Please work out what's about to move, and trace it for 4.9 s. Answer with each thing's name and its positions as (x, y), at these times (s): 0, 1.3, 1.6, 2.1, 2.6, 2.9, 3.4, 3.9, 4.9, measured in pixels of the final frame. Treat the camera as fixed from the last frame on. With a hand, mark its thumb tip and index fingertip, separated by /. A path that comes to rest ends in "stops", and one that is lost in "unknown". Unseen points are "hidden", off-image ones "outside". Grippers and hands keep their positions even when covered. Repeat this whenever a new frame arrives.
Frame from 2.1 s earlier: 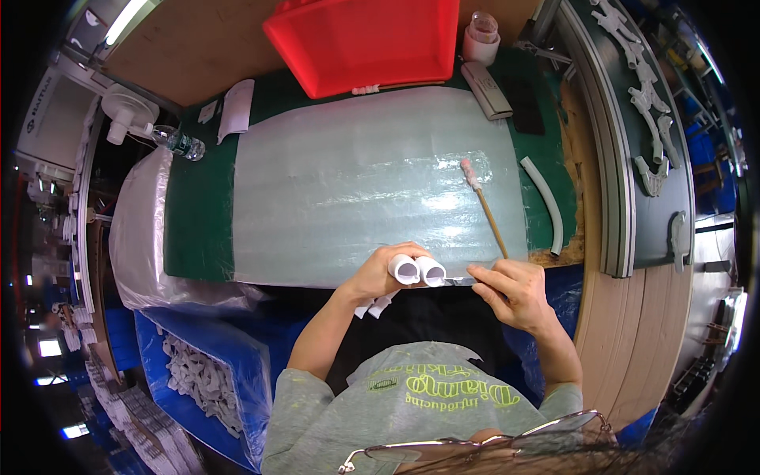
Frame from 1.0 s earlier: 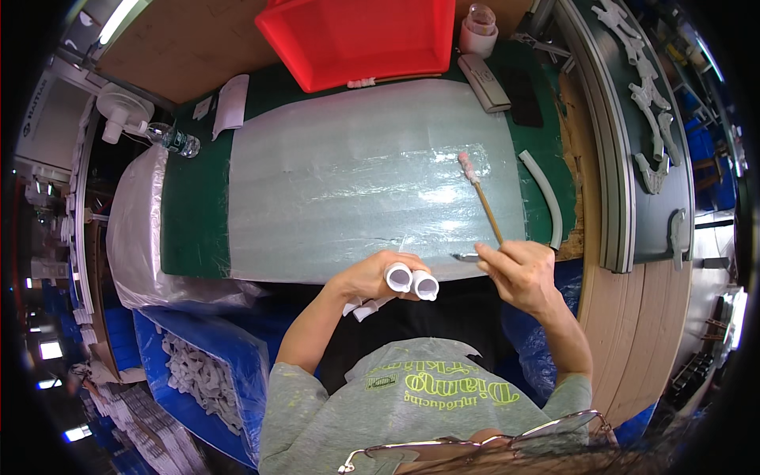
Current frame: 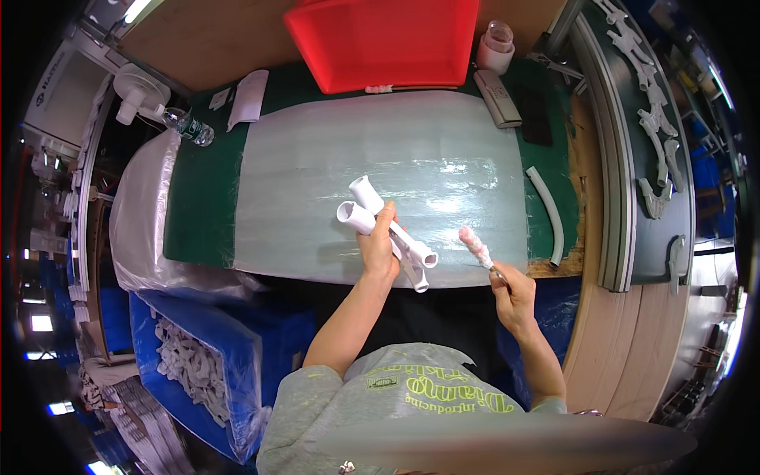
small metal trimming knife: (496, 277) (492, 293) (489, 281) (476, 306) (499, 231) (461, 261) (445, 261) (474, 232) (460, 270)
wooden stick with pink cloth tip: (489, 265) (484, 278) (484, 270) (468, 285) (493, 213) (491, 204) (491, 204) (491, 204) (448, 251)
pair of white plastic tube parts: (387, 232) (384, 225) (375, 225) (381, 218) (379, 211) (375, 210) (376, 207) (375, 210) (370, 204)
left hand: (390, 205)/(387, 210) (383, 201)/(376, 202) (378, 204)/(373, 203) (382, 193)/(385, 204) (376, 187)/(377, 197) (372, 185)/(375, 196) (375, 183)/(377, 193) (379, 185)/(380, 197) (370, 186)/(372, 195)
right hand: (491, 275)/(491, 262) (485, 288)/(484, 273) (489, 287)/(484, 272) (471, 290)/(470, 276) (504, 242)/(504, 221) (460, 263)/(466, 232) (453, 270)/(453, 247) (481, 240)/(483, 223) (470, 268)/(465, 249)

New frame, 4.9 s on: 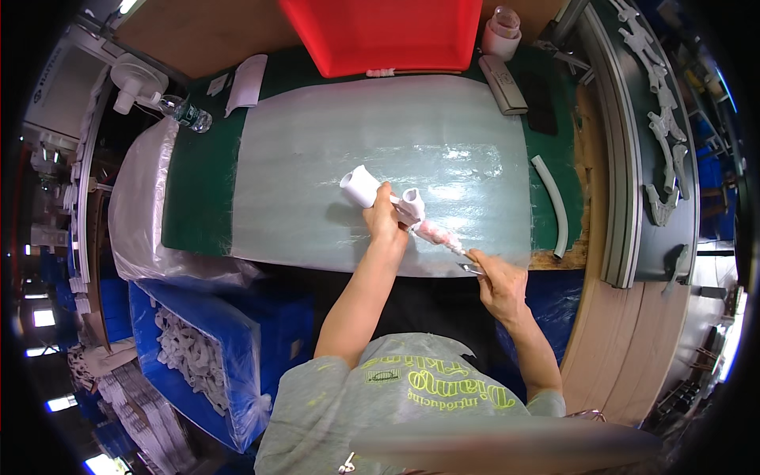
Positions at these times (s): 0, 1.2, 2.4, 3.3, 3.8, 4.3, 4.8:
small metal trimming knife: (474, 270) (488, 137) (676, 291) (682, 338) (621, 318) (473, 268) (477, 269)
wooden stick with pink cloth tip: (462, 252) (491, 131) (537, 139) stops
pair of white plastic tube parts: (386, 199) (190, 319) hidden hidden hidden hidden hidden
curved white plastic tube part: (660, 211) (660, 211) (660, 211) (654, 202) (459, 224) (439, 220) (444, 209)
curved white plastic tube part: (680, 264) (680, 264) (673, 285) (691, 316) (579, 249) (475, 244) (478, 243)
left hand: (385, 182)/(387, 190) (193, 275)/(199, 271) (626, 197)/(638, 181) (656, 193)/(664, 171) (441, 198)/(452, 189) (437, 215)/(455, 217) (444, 208)/(455, 203)
right hand: (483, 268)/(479, 249) (494, 149)/(496, 137) (672, 282)/(669, 296) (683, 325)/(677, 331) (531, 255)/(542, 249) (467, 256)/(479, 255) (471, 252)/(485, 250)

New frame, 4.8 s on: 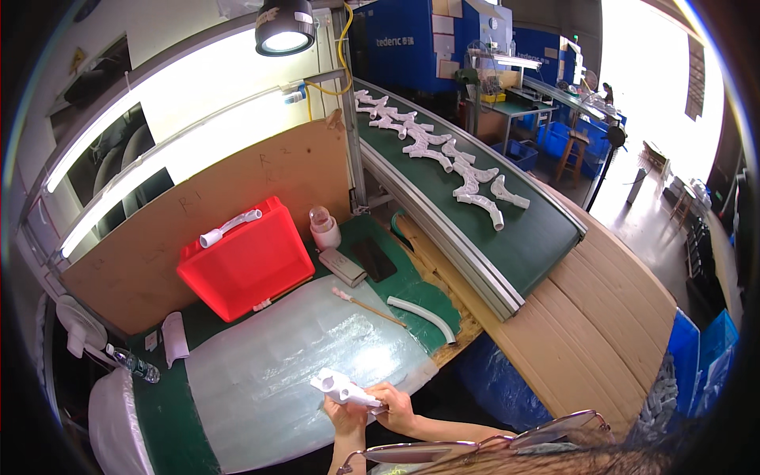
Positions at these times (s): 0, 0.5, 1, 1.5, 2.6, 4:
small metal trimming knife: (378, 410) (399, 387) (423, 360) (387, 378) (389, 387) (368, 375)
wooden stick with pink cloth tip: (367, 308) (367, 308) (367, 308) (367, 308) (367, 308) (360, 373)
curved white plastic tube part: (335, 389) (342, 395) (366, 401) (382, 425) (354, 418) (351, 404)
curved white plastic tube part: (354, 392) (358, 406) (361, 384) (350, 404) (374, 404) (306, 374)
left hand: (331, 387)/(338, 381) (331, 374)/(339, 365) (373, 375)/(357, 355) (382, 397)/(359, 370) (347, 430)/(346, 393) (332, 379)/(320, 369)
right hand: (367, 403)/(371, 395) (373, 402)/(369, 396) (392, 375)/(389, 355) (368, 398)/(359, 379) (379, 402)/(362, 388) (371, 375)/(355, 366)

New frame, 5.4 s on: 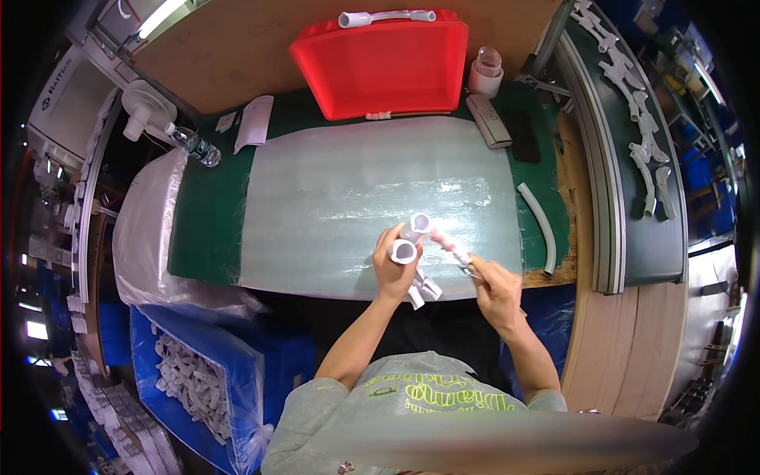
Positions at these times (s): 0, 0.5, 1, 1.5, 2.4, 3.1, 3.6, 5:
small metal trimming knife: (473, 274) (466, 301) (483, 276) (484, 289) (465, 295) (467, 240) (594, 381) (648, 225)
wooden stick with pink cloth tip: (468, 262) (460, 288) (476, 265) (479, 281) (461, 284) (476, 194) stops
curved white plastic tube part: (406, 267) (380, 248) (381, 247) (375, 246) (379, 238) (402, 237) (590, 352) hidden
curved white plastic tube part: (420, 252) (388, 233) (390, 230) (383, 232) (390, 225) (417, 227) (602, 352) hidden
left hand: (418, 242)/(409, 230) (381, 216)/(370, 210) (386, 215)/(378, 212) (381, 213)/(379, 214) (386, 210)/(381, 209) (410, 210)/(401, 199) (542, 334)/(553, 301) (504, 241)/(506, 228)
right hand: (476, 278)/(470, 260) (463, 298)/(460, 281) (477, 278)/(477, 262) (483, 287)/(480, 269) (471, 289)/(466, 271) (463, 245)/(448, 242) (590, 384)/(576, 377) (645, 222)/(650, 224)

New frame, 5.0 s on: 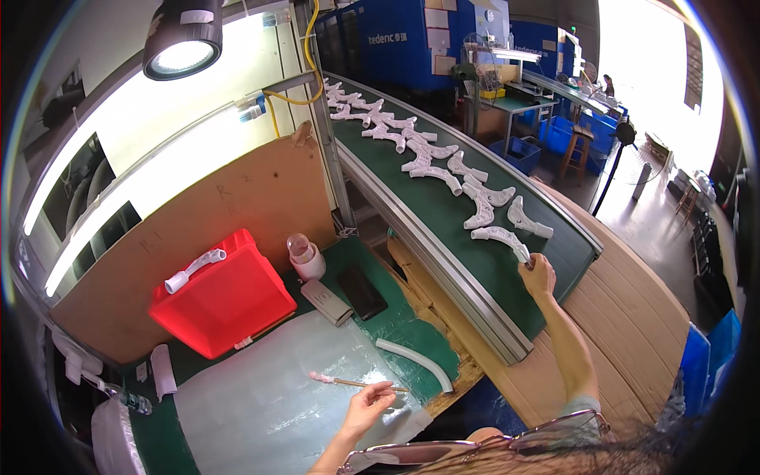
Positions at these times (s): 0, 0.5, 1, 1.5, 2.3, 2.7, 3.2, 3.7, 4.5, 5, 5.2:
small metal trimming knife: (528, 262) (530, 263) (524, 223) (516, 189) (500, 184) (518, 176) (472, 212) (420, 295) (428, 285) (545, 271) (551, 267)
curved white plastic tube part: (502, 236) (504, 236) (504, 236) (497, 166) (480, 170) (504, 156) (445, 188) (389, 266) (392, 264) (516, 244) (526, 249)
curved white plastic tube part: (492, 196) (492, 196) (492, 196) (492, 196) (492, 196) (500, 184) (441, 226) (387, 311) (358, 333) (323, 378) (335, 374)
left hand: (392, 398)/(390, 384) (389, 392)/(387, 378) (388, 385)/(385, 373) (383, 367)/(381, 356) (376, 357)/(372, 351) (370, 356)/(365, 350) (385, 328)/(375, 311) (402, 312)/(392, 304) (366, 325)/(359, 321) (326, 359)/(318, 355) (336, 357)/(327, 352)
right hand: (523, 264)/(531, 258) (524, 265)/(533, 259) (519, 261)/(529, 252) (506, 195)/(515, 194) (493, 192)/(503, 184) (505, 180)/(509, 180) (453, 222)/(454, 220) (399, 303)/(406, 302) (411, 297)/(418, 295) (527, 276)/(535, 276) (541, 272)/(551, 269)

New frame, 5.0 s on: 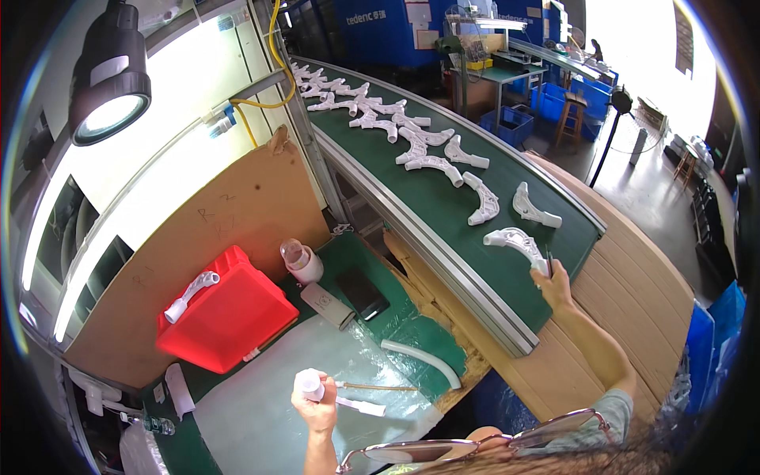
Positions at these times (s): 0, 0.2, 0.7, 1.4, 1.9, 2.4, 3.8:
small metal trimming knife: (550, 265) (556, 258) (465, 178) (409, 227) (478, 390) (536, 405) (414, 378)
curved white plastic tube part: (330, 395) (341, 392) (380, 331) (364, 317) (421, 415) (469, 434) (389, 421)
curved white plastic tube part: (437, 164) (437, 164) (435, 162) (387, 262) (434, 416) (498, 433) (380, 403)
left hand: (331, 379)/(323, 376) (341, 378)/(331, 374) (385, 311)/(380, 294) (367, 304)/(360, 258) (456, 412)/(459, 372) (509, 422)/(506, 395) (405, 402)/(393, 379)
right hand: (531, 272)/(539, 271) (546, 264)/(555, 260) (461, 184)/(469, 168) (406, 265)/(407, 240) (439, 404)/(457, 380) (497, 430)/(505, 401) (385, 404)/(391, 377)

